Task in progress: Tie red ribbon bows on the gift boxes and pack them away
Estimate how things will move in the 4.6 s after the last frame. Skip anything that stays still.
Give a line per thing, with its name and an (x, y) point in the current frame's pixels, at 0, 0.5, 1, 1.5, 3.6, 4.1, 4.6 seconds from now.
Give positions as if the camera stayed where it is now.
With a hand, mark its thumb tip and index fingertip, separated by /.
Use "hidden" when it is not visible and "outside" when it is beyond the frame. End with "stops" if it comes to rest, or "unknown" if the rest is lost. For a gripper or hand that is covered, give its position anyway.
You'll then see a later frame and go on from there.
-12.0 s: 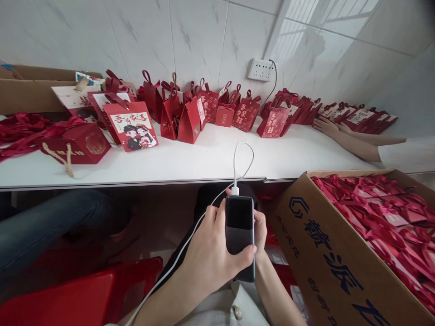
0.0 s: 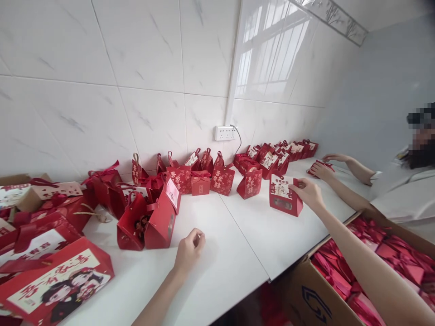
red gift bag with window and white wedding card: hidden (233, 244) (226, 304) (196, 255) (238, 175) stops
red gift box with ribbon bow and red cord handle: (245, 165) (245, 165) (245, 165) (245, 165) hidden (246, 159) (258, 156)
left hand: (208, 234)/(204, 241) (205, 210)/(209, 213) (194, 242)/(193, 240) (206, 226)/(208, 230) (201, 233)/(198, 241) unknown

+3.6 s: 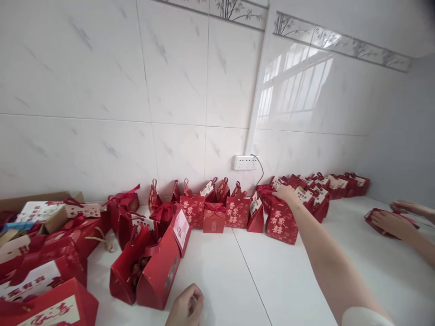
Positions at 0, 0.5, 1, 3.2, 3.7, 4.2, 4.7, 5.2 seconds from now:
red gift box with ribbon bow and red cord handle: hidden (268, 195) (281, 196) outside (206, 321) outside outside outside

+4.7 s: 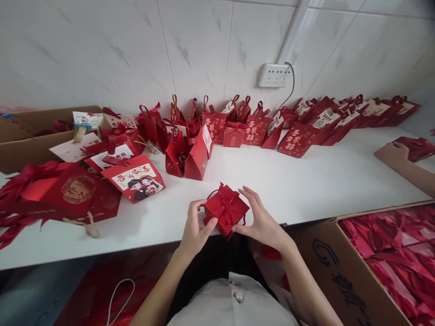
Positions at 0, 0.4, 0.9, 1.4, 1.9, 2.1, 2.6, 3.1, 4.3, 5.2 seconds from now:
red gift box with ribbon bow and red cord handle: (226, 210) (222, 205) (222, 205) (223, 202) (226, 202) (232, 204) (238, 190) (240, 189) (235, 186) (236, 188)
left hand: (209, 215)/(206, 205) (99, 215)/(24, 238) (103, 202)/(19, 221) (212, 201)/(208, 190) (215, 219)/(208, 230) (200, 205)/(195, 217) (167, 142)/(168, 153) (231, 124)/(239, 118) (228, 180)/(219, 189) (223, 178)/(213, 185)
right hand: (236, 224)/(240, 190) (247, 209)/(247, 194) (243, 209)/(242, 196) (232, 216)/(232, 193) (243, 196)/(246, 208) (261, 186)/(263, 194) (304, 147)/(304, 161) (249, 122)/(249, 135) (249, 177)/(249, 184) (251, 179)/(253, 188)

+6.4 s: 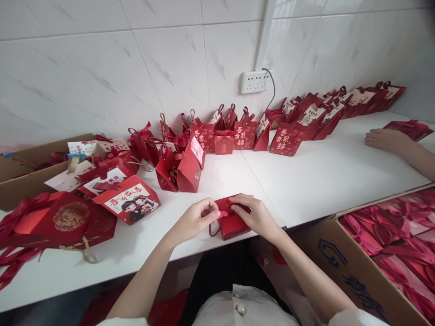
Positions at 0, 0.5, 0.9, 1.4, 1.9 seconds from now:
left hand: (220, 211)/(216, 216) (229, 203)/(238, 209) (228, 196)/(230, 198) (233, 207)/(235, 209) (231, 201)/(236, 212)
right hand: (232, 206)/(226, 206) (233, 205)/(229, 208) (233, 204)/(230, 206) (234, 204)/(234, 205) (237, 200)/(233, 201)

